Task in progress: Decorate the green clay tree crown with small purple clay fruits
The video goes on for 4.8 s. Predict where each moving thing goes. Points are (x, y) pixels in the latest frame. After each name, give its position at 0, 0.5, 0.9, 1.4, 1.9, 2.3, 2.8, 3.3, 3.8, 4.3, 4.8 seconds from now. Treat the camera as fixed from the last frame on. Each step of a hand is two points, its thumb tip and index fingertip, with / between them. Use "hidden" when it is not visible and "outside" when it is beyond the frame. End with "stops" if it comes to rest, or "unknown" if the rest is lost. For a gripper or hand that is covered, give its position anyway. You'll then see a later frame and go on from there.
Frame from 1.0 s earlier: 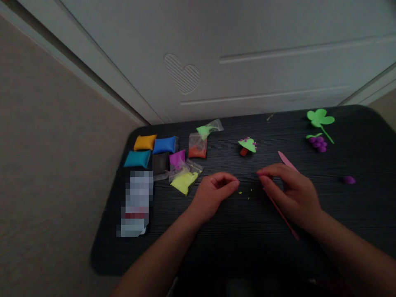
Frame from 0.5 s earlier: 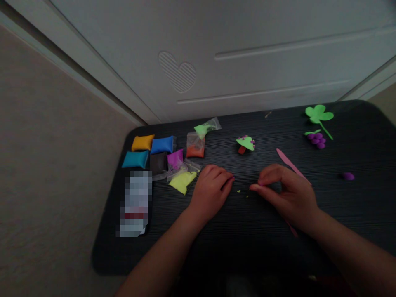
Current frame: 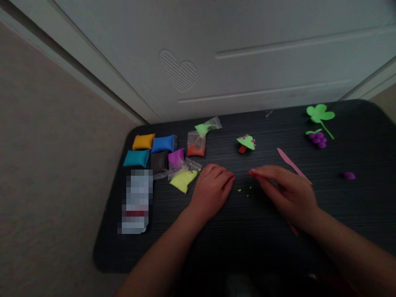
right hand: (260, 180)/(250, 173) (254, 192)/(260, 188) (257, 192)/(253, 187) (259, 184)/(249, 173) (255, 191)/(257, 187) (255, 192)/(256, 188) (254, 197)/(257, 194) (257, 192)/(248, 188) (257, 190)/(247, 181) (253, 193)/(257, 189) (261, 183)/(252, 170)

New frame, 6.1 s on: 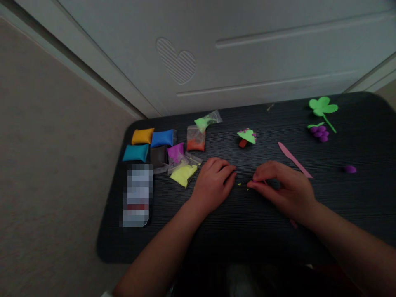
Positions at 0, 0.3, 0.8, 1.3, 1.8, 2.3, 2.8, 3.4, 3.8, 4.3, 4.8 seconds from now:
left hand: (235, 176)/(237, 169) (235, 176)/(237, 169) (236, 176)/(238, 169) (238, 178)/(244, 173) (243, 187)/(246, 184) (240, 181)/(248, 179) (216, 161)/(229, 159) (214, 160)/(225, 160) (217, 161)/(226, 161) stops
right hand: (252, 187)/(256, 183) (252, 186)/(251, 182) (252, 186)/(255, 182) (252, 188)/(249, 181) (251, 190)/(244, 182) (253, 184)/(246, 179) (254, 171)/(249, 168) (252, 172)/(253, 174) (251, 165)/(258, 166) (249, 170)/(257, 168) (249, 168)/(258, 168)

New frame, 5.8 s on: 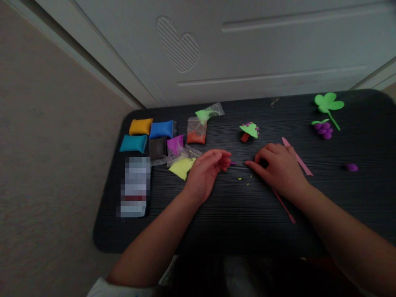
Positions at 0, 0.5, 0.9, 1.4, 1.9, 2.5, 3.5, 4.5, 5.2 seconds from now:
pink plastic clay knife: (298, 157) (298, 157) (298, 157) (298, 157) (288, 157) (261, 170) (255, 170) (283, 161) (307, 152)
right hand: (249, 163)/(258, 163) (254, 164)/(254, 160) (254, 163)/(250, 162) (277, 148)/(277, 141) (286, 157)/(290, 161) (266, 176)/(260, 168) (259, 175)/(254, 169) (278, 162)/(276, 155) (256, 165)/(250, 164)

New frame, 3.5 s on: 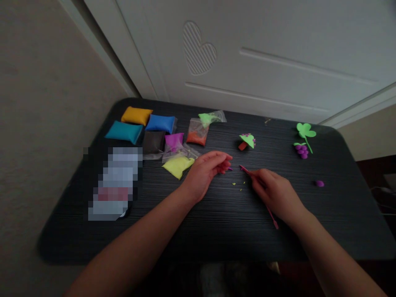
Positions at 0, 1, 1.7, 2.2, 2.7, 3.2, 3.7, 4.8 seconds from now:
pink plastic clay knife: (254, 176) (277, 171) (303, 163) stops
tiny purple clay piece: (241, 169) (241, 169) (244, 170) (266, 142) (353, 35) (326, 51) hidden (375, 49)
right hand: (254, 182)/(248, 176) (270, 172)/(268, 166) (253, 171)/(247, 171) unknown

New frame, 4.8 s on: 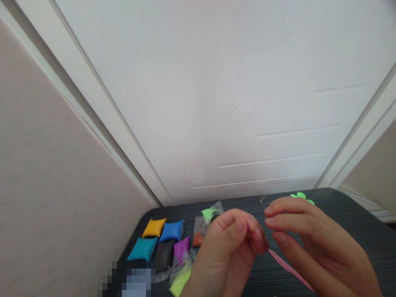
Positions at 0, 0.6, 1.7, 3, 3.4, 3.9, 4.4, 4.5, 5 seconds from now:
tiny purple clay piece: (247, 227) (245, 224) hidden hidden (266, 222) stops
left hand: (243, 218)/(254, 234) (240, 212)/(253, 235) (243, 210)/(263, 231) (247, 220)/(268, 217) (249, 223)/(270, 221) (249, 223)/(270, 222) (247, 219)/(269, 220) (246, 221)/(267, 219) (243, 218)/(268, 217)
right hand: (276, 235)/(269, 229) (277, 237)/(269, 230) (268, 234)/(262, 227) (269, 227)/(263, 220) (266, 226)/(261, 216) (267, 228)/(262, 217) (267, 229)/(260, 217) (266, 227)/(259, 216) (267, 224)/(264, 219)

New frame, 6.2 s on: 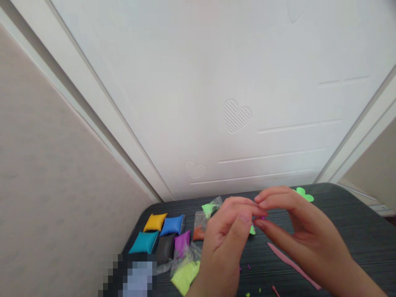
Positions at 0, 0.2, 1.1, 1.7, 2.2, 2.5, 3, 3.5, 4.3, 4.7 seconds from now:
tiny purple clay piece: (263, 218) (264, 219) (256, 222) (261, 218) (267, 211) (265, 216) (266, 216) (264, 215) (268, 211) (265, 216)
left hand: (245, 213)/(268, 218) (247, 214)/(269, 220) (248, 210)/(254, 208) (254, 213)/(265, 217) (247, 215)/(268, 209) (244, 214)/(272, 211) (240, 212)/(272, 212) (234, 210)/(270, 212) (238, 212)/(271, 211) (244, 217)/(274, 212)
right hand: (262, 223)/(260, 211) (261, 224)/(260, 210) (262, 226)/(260, 210) (262, 225)/(260, 214) (267, 217)/(262, 204) (264, 220)/(262, 207) (265, 221)/(264, 210) (266, 221)/(262, 208) (270, 217)/(263, 206) (264, 220)/(264, 207)

